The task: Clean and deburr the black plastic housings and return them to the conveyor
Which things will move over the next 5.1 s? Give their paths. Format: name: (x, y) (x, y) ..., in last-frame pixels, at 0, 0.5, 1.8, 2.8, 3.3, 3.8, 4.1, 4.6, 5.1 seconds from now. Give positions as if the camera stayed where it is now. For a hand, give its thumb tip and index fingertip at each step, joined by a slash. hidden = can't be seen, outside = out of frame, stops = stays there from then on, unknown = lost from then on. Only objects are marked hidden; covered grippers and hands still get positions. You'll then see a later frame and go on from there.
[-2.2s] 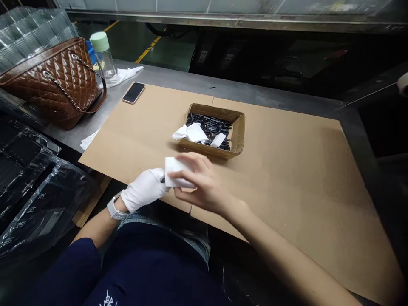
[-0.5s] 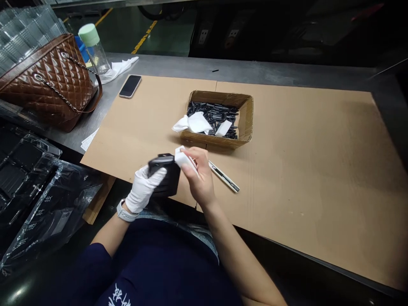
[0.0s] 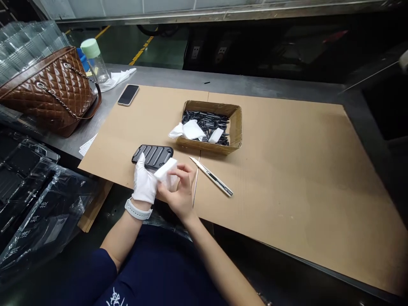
black ribbed plastic housing: (153, 156) (156, 159) (150, 151) hidden (157, 150) (161, 156) (171, 169) (162, 170) (166, 166)
white sponge block: (166, 172) (169, 168) (167, 174) (165, 159) (195, 154) (183, 168) (192, 166) (179, 164) (187, 157)
left hand: (147, 153)/(158, 149) (147, 153)/(159, 150) (139, 145)/(148, 141) unknown
right hand: (166, 172)/(174, 164) (169, 168)/(174, 163) (167, 175)/(173, 166) (163, 162)/(164, 157) (189, 154)/(196, 148) (183, 174)/(192, 164) (191, 173)/(194, 163) (175, 173)/(175, 165) (175, 165)/(178, 160)

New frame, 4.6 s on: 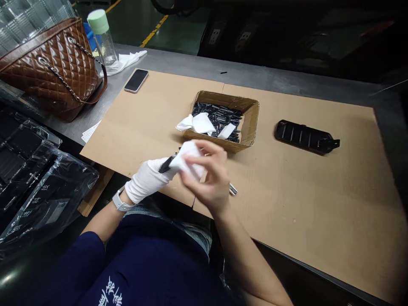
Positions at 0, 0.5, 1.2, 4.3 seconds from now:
black ribbed plastic housing: (167, 164) (172, 160) hidden (106, 193)
white sponge block: (188, 159) (198, 153) (180, 163) (215, 122)
left hand: (178, 170)/(182, 165) (177, 167)/(180, 160) (168, 168)/(171, 167) (106, 190)/(104, 185)
right hand: (181, 167)/(183, 159) (183, 160)/(186, 154) (173, 169)/(173, 162) (136, 209)/(139, 207)

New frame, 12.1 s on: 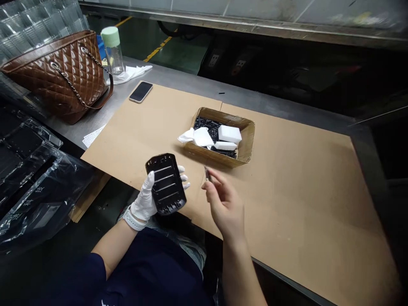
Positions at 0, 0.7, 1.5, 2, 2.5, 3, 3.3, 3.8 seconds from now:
black ribbed plastic housing: (166, 184) (173, 195) (173, 192) (180, 194) (175, 190) (172, 191) (174, 195) (175, 196)
white utility knife: (208, 177) (190, 197) (180, 183) (197, 184) (207, 182) (193, 182) (187, 182) (203, 181)
left hand: (153, 172)/(174, 165) (167, 184)/(188, 179) (169, 186)/(181, 174) (176, 187)/(192, 182) (176, 183)/(182, 172) (159, 172)/(177, 170) (164, 172)/(183, 172) (168, 174)/(186, 176)
right hand: (204, 182)/(204, 171) (182, 193)/(178, 178) (182, 191)/(176, 170) (195, 187)/(183, 174) (191, 175)/(189, 183) (180, 175)/(175, 171) (176, 177)/(173, 171) (187, 171)/(183, 175)

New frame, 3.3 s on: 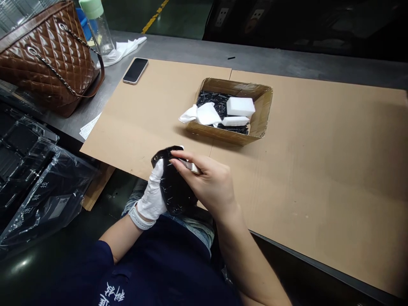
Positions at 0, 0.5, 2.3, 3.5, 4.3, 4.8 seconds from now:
black ribbed plastic housing: (174, 180) (175, 181) (157, 159) (152, 165) (163, 168) (165, 170)
white utility knife: (189, 166) (207, 163) (226, 168) stops
white wiping cloth: (201, 114) (201, 114) (165, 130) (168, 163) (184, 155) (192, 158)
left hand: (162, 157)/(183, 156) (165, 159)/(186, 159) (165, 157)/(166, 152) (163, 166)/(162, 168) (172, 171)/(168, 173) (177, 174)/(170, 177)
right hand: (174, 161)/(171, 155) (186, 154)/(182, 158) (153, 151)/(150, 153) (158, 151)/(162, 153) (176, 152)/(178, 158) (182, 154)/(181, 164)

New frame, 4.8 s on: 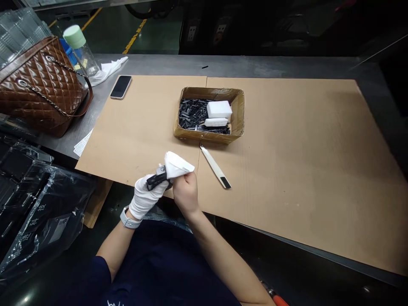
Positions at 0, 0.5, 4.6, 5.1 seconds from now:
black ribbed plastic housing: (157, 178) (163, 184) (159, 151) (153, 159)
white wiping cloth: (178, 165) (189, 162) (194, 152) (151, 137)
left hand: (169, 181)/(163, 184) (160, 182)/(165, 171) (160, 153)/(159, 154) (146, 153)/(163, 145)
right hand: (168, 162)/(171, 171) (182, 163)/(187, 161) (210, 154)/(204, 151) (168, 148)/(156, 136)

